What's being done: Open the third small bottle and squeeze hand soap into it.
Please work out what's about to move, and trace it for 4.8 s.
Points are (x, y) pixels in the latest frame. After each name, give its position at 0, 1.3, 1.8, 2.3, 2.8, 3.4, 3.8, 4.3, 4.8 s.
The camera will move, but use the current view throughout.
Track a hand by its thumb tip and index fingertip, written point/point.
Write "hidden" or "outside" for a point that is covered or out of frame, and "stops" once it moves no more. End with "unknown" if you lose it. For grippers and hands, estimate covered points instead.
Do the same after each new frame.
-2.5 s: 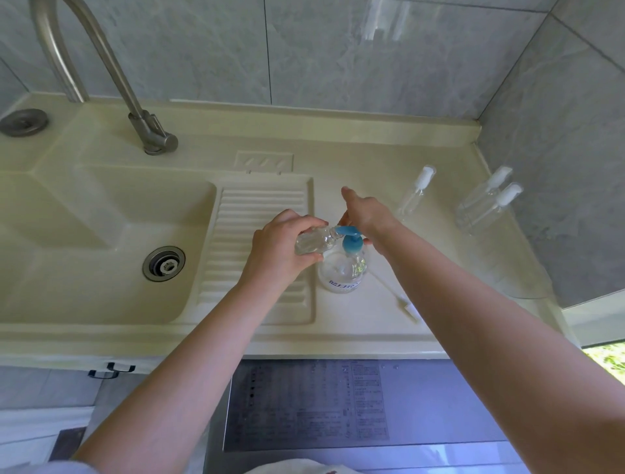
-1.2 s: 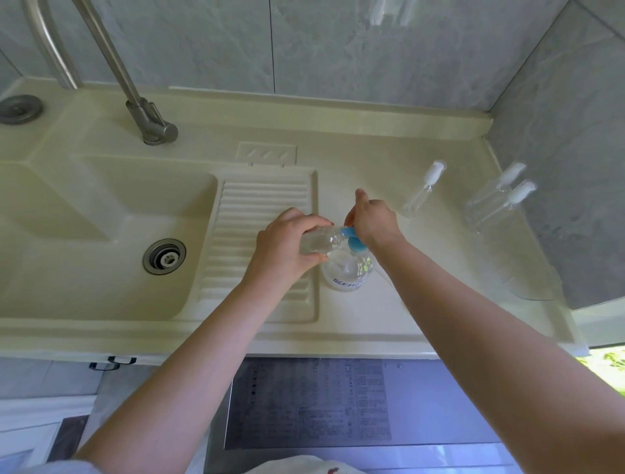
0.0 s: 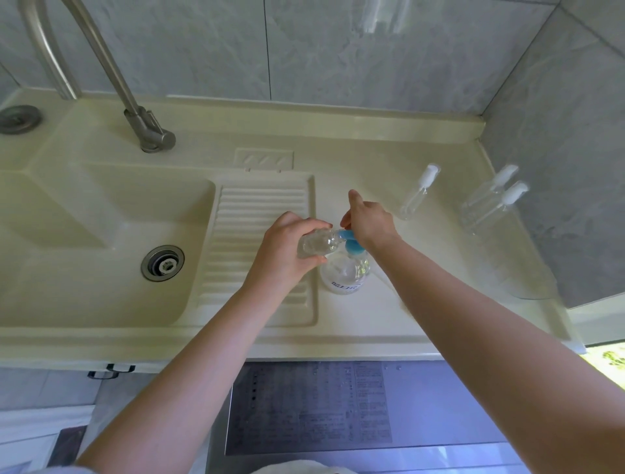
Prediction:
right hand: (356, 193)/(340, 223) (356, 188)/(343, 214) (364, 207)/(346, 220) (363, 205)/(348, 218) (357, 194)/(345, 216) (356, 199)/(348, 217) (360, 199)/(350, 217) (357, 194)/(353, 214) (361, 195)/(356, 211)

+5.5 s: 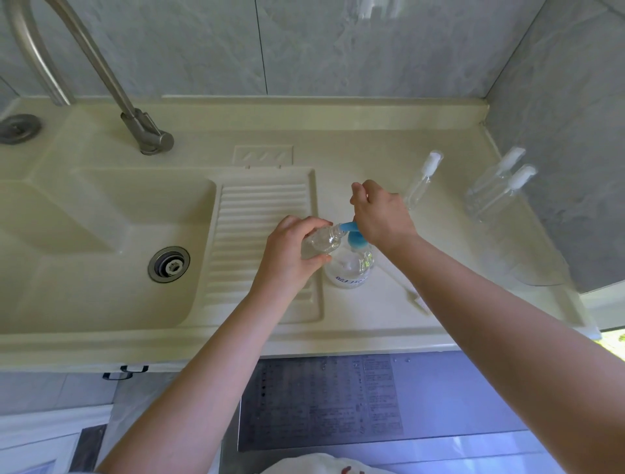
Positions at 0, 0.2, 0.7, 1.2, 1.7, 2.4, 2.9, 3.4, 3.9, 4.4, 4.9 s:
right hand: (355, 182)/(353, 204) (359, 181)/(352, 205) (357, 182)/(354, 204) (357, 184)/(356, 201) (364, 199)/(351, 207) (365, 194)/(356, 203) (367, 194)/(357, 201) (353, 184)/(355, 201) (356, 190)/(355, 199) (362, 187)/(361, 197) (368, 191)/(364, 201)

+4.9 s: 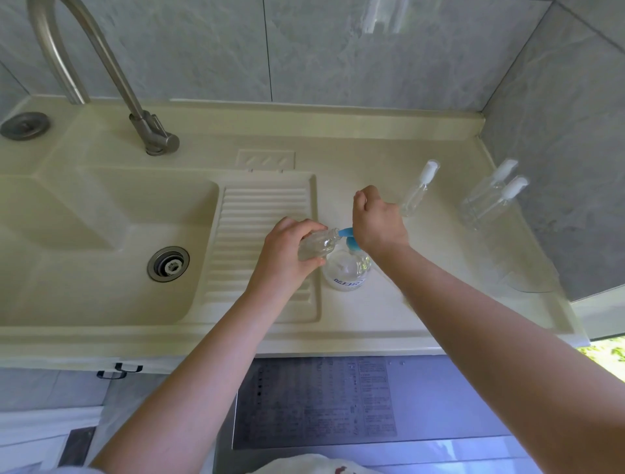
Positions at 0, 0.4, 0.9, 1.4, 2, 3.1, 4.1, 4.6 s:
right hand: (368, 195)/(363, 205) (360, 193)/(360, 200) (356, 192)/(358, 199) (355, 191)/(357, 200) (359, 197)/(357, 206) (367, 205)/(362, 213) (362, 191)/(362, 205) (356, 192)/(359, 205)

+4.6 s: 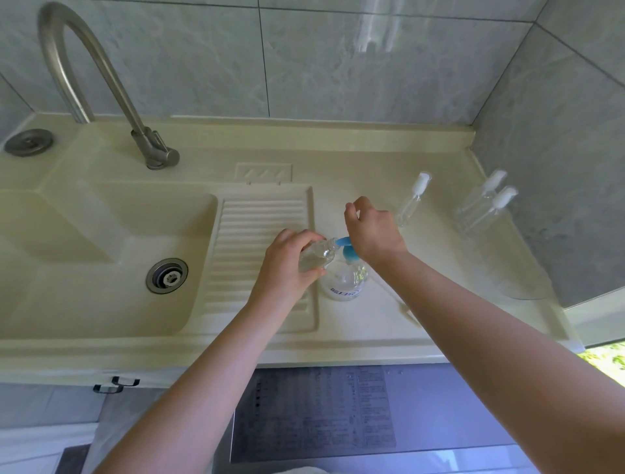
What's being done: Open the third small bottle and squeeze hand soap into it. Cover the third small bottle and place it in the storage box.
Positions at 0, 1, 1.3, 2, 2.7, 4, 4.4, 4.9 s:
small clear plastic bottle: (316, 254) (316, 257) (315, 258) (325, 295) (341, 314) (396, 297) (407, 301) (408, 298)
white pump cap with dip tube: (408, 313) (408, 313) (408, 313) (408, 313) hidden (587, 249) (515, 273) (486, 289)
left hand: (321, 271)/(323, 243) (324, 275)/(324, 246) (327, 275)/(321, 248) (341, 301)/(328, 273) (359, 317)/(348, 285) (414, 307)/(396, 291) (425, 312)/(413, 291) (427, 312)/(415, 282)
right hand: (351, 203)/(354, 216) (350, 201)/(353, 214) (357, 189)/(353, 214) (403, 311)/(415, 290) (429, 306)/(428, 284) (550, 218)/(527, 238) (469, 258)/(468, 245) (452, 284)/(439, 263)

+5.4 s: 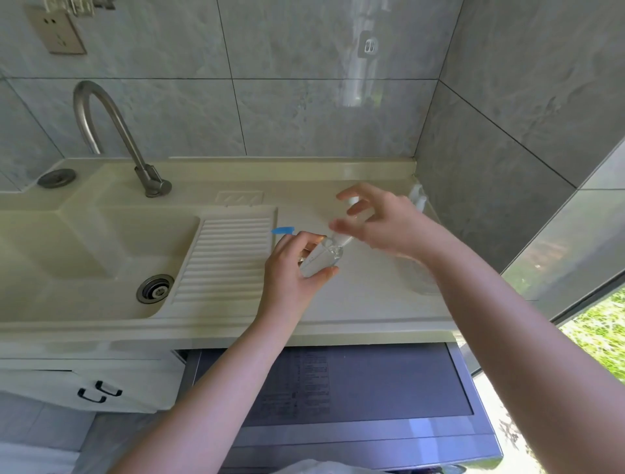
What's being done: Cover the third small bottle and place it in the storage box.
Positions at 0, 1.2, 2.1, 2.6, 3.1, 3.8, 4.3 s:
small clear plastic bottle: (320, 258) (355, 270) (359, 267) (378, 277) (410, 254) (429, 241) (419, 242)
white pump cap with dip tube: (342, 237) (377, 248) (378, 235) (385, 236) (425, 221) (440, 221) (425, 222)
left hand: (336, 270)/(323, 244) (373, 279)/(358, 256) (379, 276)/(360, 256) (391, 275)/(374, 256) (424, 259)/(402, 235) (410, 255)/(404, 230) (391, 257)/(399, 242)
right hand: (327, 219)/(333, 207) (366, 245)/(368, 217) (373, 246)/(366, 224) (376, 250)/(382, 232) (411, 240)/(412, 241) (429, 234)/(438, 238) (417, 233)/(423, 233)

